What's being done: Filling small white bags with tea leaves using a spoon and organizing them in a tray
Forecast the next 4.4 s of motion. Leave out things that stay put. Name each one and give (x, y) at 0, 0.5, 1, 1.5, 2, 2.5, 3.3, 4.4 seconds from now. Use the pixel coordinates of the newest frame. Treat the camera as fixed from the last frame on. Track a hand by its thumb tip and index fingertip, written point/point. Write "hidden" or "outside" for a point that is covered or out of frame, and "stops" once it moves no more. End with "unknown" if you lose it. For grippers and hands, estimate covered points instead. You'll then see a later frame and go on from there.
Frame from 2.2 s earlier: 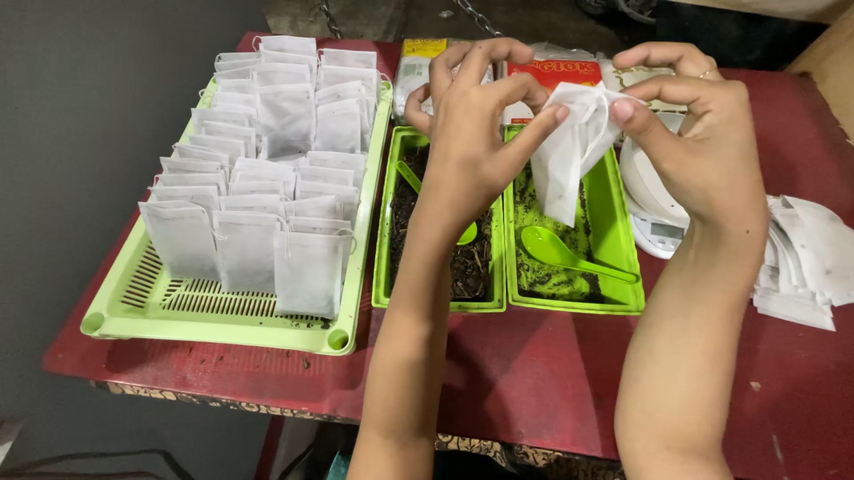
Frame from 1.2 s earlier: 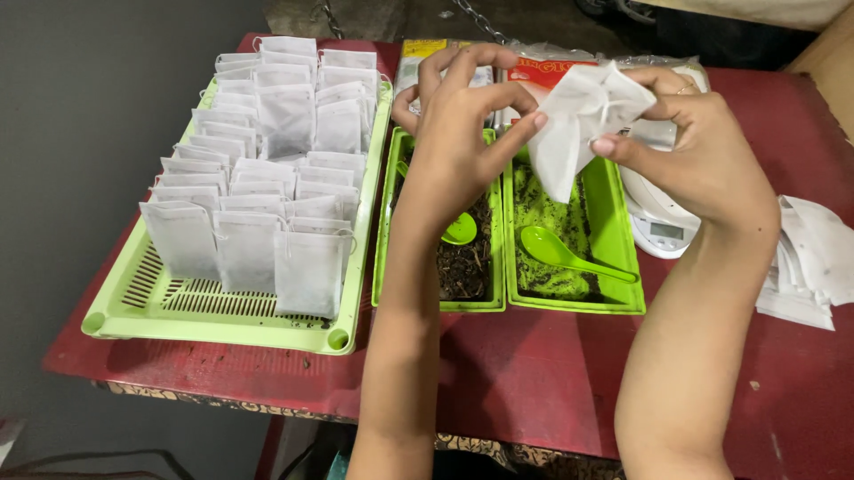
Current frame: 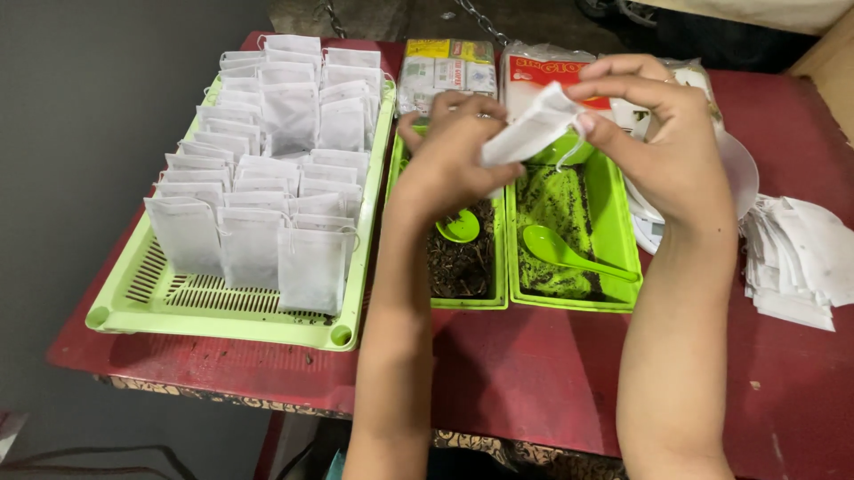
white drawstring tea bag: (534, 128) (398, 95) (418, 151) (405, 147) (405, 143) (412, 136) (418, 136) (421, 136)
green plastic spoon: (450, 220) (450, 220) (433, 218) (435, 223) (443, 201) (479, 182) (433, 175) (462, 208)
left hand: (520, 172)/(514, 152) (397, 138)/(388, 138) (393, 183)/(400, 173) (383, 179)/(385, 171) (383, 176)/(385, 171) (398, 169)/(389, 180) (408, 169)/(396, 180) (407, 175)/(400, 180)
right hand: (574, 115)/(571, 87) (436, 186)/(434, 165) (407, 181)/(423, 154) (395, 183)/(416, 151) (451, 157)/(454, 139) (520, 172)/(526, 164) (459, 189)/(458, 184) (498, 220)/(497, 207)

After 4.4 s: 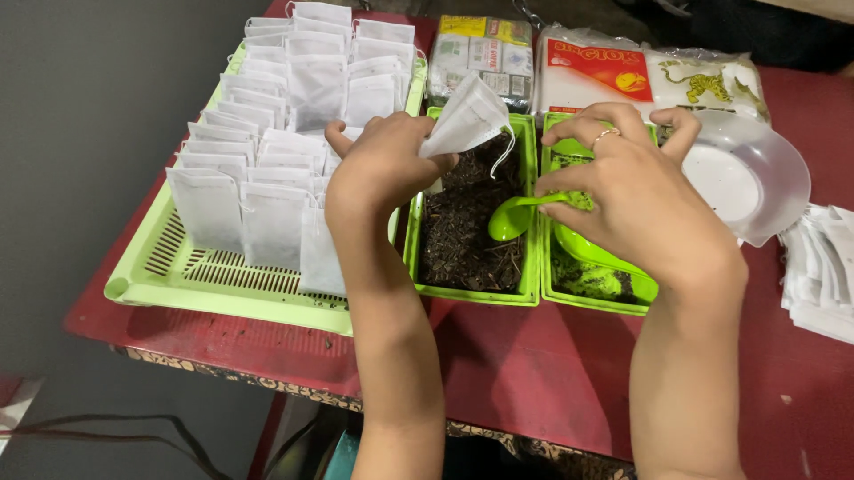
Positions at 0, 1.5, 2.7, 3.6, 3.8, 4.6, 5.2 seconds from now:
white drawstring tea bag: (463, 121) (462, 121) (464, 124) (463, 124) (464, 127) (479, 140) (486, 139)
green plastic spoon: (531, 204) (538, 205) (497, 164) (526, 174) (539, 164) (604, 102) (586, 86)
left hand: (446, 162)/(437, 167) (445, 160)/(435, 166) (444, 161)/(439, 169) (446, 162)/(436, 169) (445, 165)/(434, 172) (459, 180)/(449, 172) (498, 172)/(458, 172)
right hand: (542, 216)/(541, 202) (574, 192)/(568, 198) (511, 172)/(516, 165) (538, 157)/(548, 169) (555, 145)/(566, 159) (657, 78)/(659, 81) (618, 94)/(618, 82)

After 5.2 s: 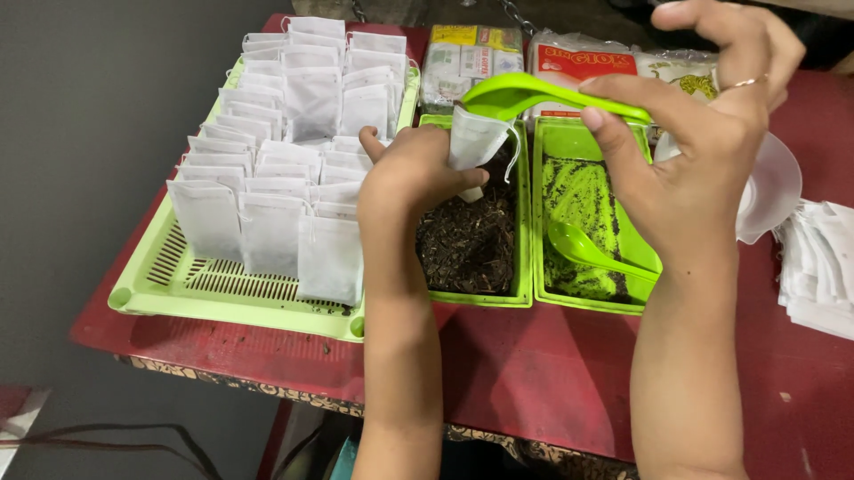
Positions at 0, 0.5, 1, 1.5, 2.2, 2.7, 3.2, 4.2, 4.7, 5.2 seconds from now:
white drawstring tea bag: (474, 144) (471, 128) (471, 137) (466, 162) (449, 128) (494, 116) (526, 131) (536, 114) (546, 123) (540, 83)
green plastic spoon: (547, 92) (540, 129) (511, 153) (532, 100) (496, 182) (474, 196) stops
left hand: (487, 176)/(448, 177) (475, 160)/(453, 153) (468, 165)/(443, 153) (445, 170)/(426, 176) (441, 161)/(423, 168) (495, 147)/(467, 159) (516, 205)/(502, 141) (496, 122)/(488, 114) (514, 130)/(511, 112) (525, 158)/(515, 126)
right hand: (587, 98)/(589, 86) (578, 112)/(593, 116) (539, 143)/(548, 138) (582, 112)/(591, 90) (520, 160)/(541, 166) (537, 158)/(540, 137) (566, 120)/(564, 117) (557, 114)/(552, 120) (561, 118)/(578, 102) (532, 154)/(530, 125)

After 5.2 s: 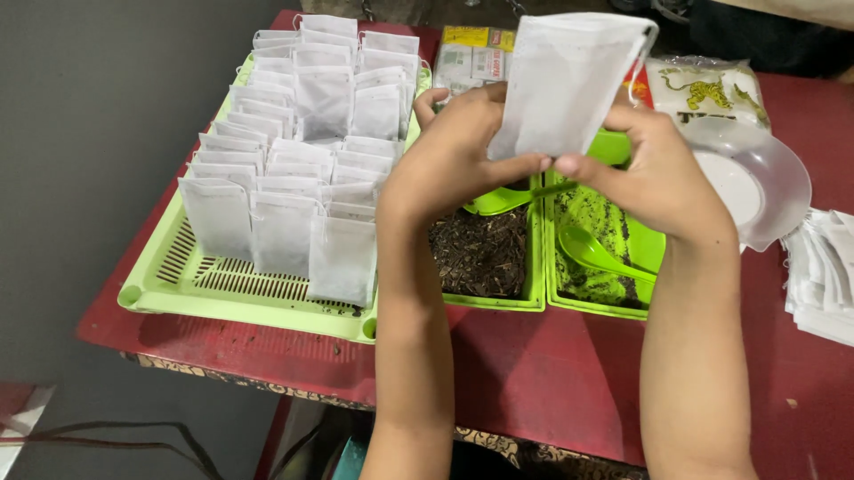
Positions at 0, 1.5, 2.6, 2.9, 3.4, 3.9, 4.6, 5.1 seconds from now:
white drawstring tea bag: (564, 88) (563, 97) (551, 143) (563, 164) (526, 170) (529, 175) (549, 167) (539, 178)
left hand: (547, 163)/(537, 130) (520, 164)/(511, 154) (511, 189)/(489, 179) (544, 156)/(534, 140) (507, 145)/(519, 136) (530, 152)/(531, 142) (556, 160)/(533, 140) (532, 145)/(509, 161)
right hand: (556, 160)/(552, 130) (544, 168)/(541, 146) (566, 138)/(564, 140) (542, 158)/(554, 144) (564, 157)/(546, 131) (556, 151)/(557, 138) (572, 139)/(570, 133) (584, 146)/(589, 148)

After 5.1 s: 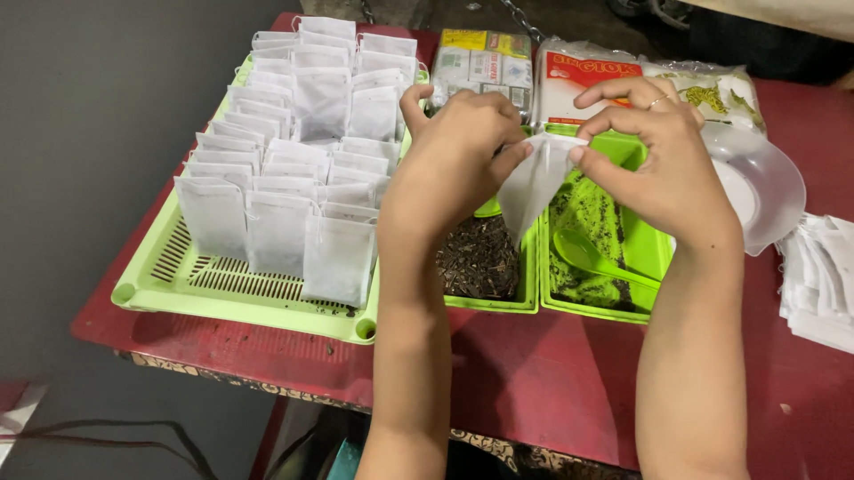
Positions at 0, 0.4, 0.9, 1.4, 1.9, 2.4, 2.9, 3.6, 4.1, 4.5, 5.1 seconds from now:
white drawstring tea bag: (531, 180) (526, 184) (533, 164) (470, 146) (480, 146) (471, 143) (471, 142) (473, 143) (474, 147) (462, 155) (474, 154)
green plastic spoon: (490, 208) (490, 208) (490, 208) (505, 200) (477, 193) (514, 165) (512, 161) (520, 163) (526, 165) (570, 138) (588, 117)
left hand: (524, 148)/(501, 163) (525, 159)/(509, 173) (508, 210)/(508, 201) (445, 186)/(438, 192) (466, 187)/(447, 176) (442, 188)/(441, 192) (448, 184)/(441, 189) (464, 186)/(442, 177) (461, 189)/(445, 173) (413, 193)/(424, 190) (451, 189)/(438, 200)
right hand: (575, 149)/(580, 151) (546, 162)/(550, 162) (563, 149)/(567, 133) (543, 203)/(590, 212) (517, 183)/(523, 173) (519, 179)/(525, 188) (530, 147)/(536, 157) (518, 173)/(514, 172) (565, 135)/(564, 146) (629, 95)/(635, 127) (657, 73)/(666, 112)

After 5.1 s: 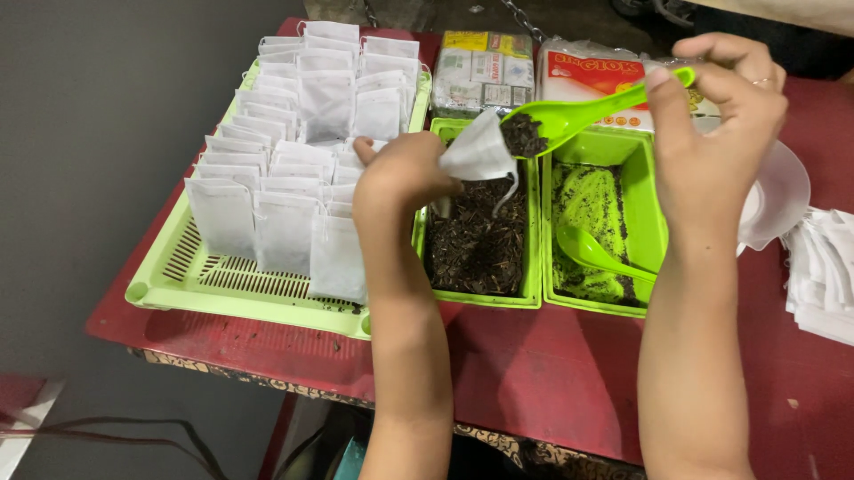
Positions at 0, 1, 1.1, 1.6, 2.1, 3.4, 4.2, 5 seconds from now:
white drawstring tea bag: (476, 152) (466, 139) (469, 140) (492, 135) (535, 139) (549, 115) (554, 81) (541, 103)
green plastic spoon: (587, 113) (539, 140) (515, 162) (501, 184) stops
left hand: (454, 187)/(442, 198) (470, 170)/(462, 204) (472, 171)/(441, 184) (492, 166)/(471, 163) (501, 167)/(497, 136) (528, 165)/(525, 140) (519, 157)/(510, 156) (541, 175)/(520, 127)
right hand: (655, 69)/(665, 108) (564, 114)/(569, 120) (532, 138)/(544, 145) (527, 154)/(535, 133) (572, 120)/(572, 111) (560, 127)/(556, 129) (548, 141)/(545, 136) (537, 161)/(538, 160)

